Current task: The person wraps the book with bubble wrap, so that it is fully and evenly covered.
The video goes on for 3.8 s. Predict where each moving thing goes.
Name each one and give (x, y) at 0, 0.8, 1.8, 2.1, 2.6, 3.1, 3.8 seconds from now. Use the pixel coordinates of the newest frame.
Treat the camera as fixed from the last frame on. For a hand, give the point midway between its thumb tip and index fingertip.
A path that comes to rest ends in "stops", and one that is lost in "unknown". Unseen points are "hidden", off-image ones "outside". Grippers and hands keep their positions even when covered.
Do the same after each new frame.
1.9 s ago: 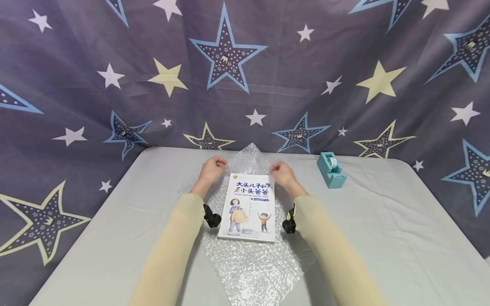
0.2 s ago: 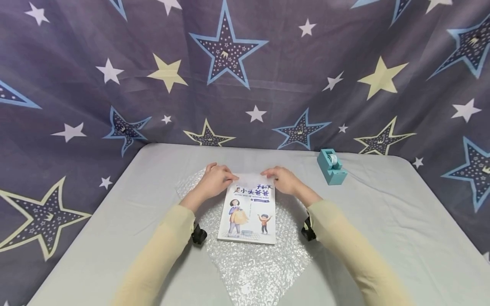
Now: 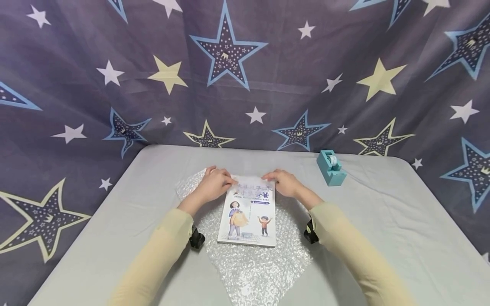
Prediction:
left hand: (230, 184) (235, 196) stops
right hand: (265, 180) (262, 189) (262, 193) (262, 193) (262, 198) (264, 218) (261, 277)

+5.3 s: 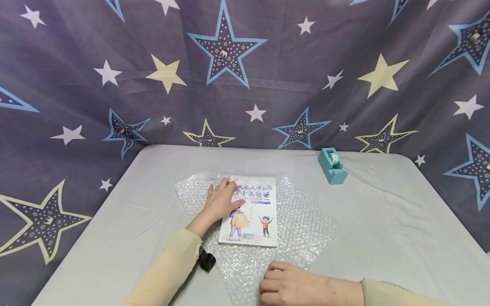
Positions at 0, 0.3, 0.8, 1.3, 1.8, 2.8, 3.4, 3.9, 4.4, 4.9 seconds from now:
clear bubble wrap sheet: (255, 228) (254, 228) (255, 227) (255, 224) (255, 222) (254, 216) (254, 213) stops
right hand: (259, 304) (256, 300) (254, 296) (256, 281) (258, 271) (262, 220) (264, 201) (261, 198) (259, 200) (258, 201)

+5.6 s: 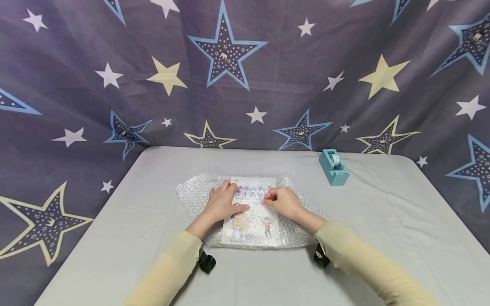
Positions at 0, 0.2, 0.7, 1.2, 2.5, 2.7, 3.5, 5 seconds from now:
right hand: (259, 202) (259, 202) (259, 202) (259, 202) (284, 200) (293, 201) (315, 203) (308, 193)

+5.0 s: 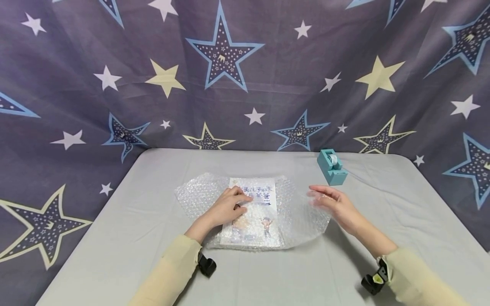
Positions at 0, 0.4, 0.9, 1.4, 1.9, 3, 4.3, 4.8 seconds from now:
clear bubble wrap sheet: (253, 212) (250, 212) (244, 213) (237, 212) stops
left hand: (245, 203) (245, 203) (245, 203) (245, 203) (242, 206) (236, 192) (237, 211) (237, 210)
right hand: (307, 192) (296, 192) (283, 187) (263, 188) (250, 193) (241, 206) (244, 211) (248, 208)

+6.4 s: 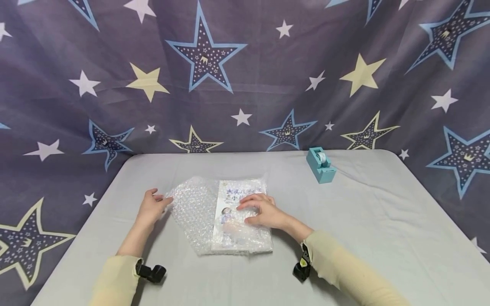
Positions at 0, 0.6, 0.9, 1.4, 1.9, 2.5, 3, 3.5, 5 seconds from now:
left hand: (160, 193) (170, 198) (175, 197) (181, 191) (193, 186) (200, 185) (180, 181) (174, 180) (201, 178)

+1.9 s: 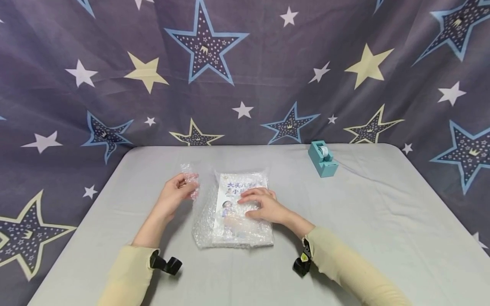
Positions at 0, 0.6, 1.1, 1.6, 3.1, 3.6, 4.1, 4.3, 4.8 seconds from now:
left hand: (194, 180) (200, 180) (180, 175) (174, 174) (202, 172) (199, 172) (196, 171) (188, 172) (173, 178)

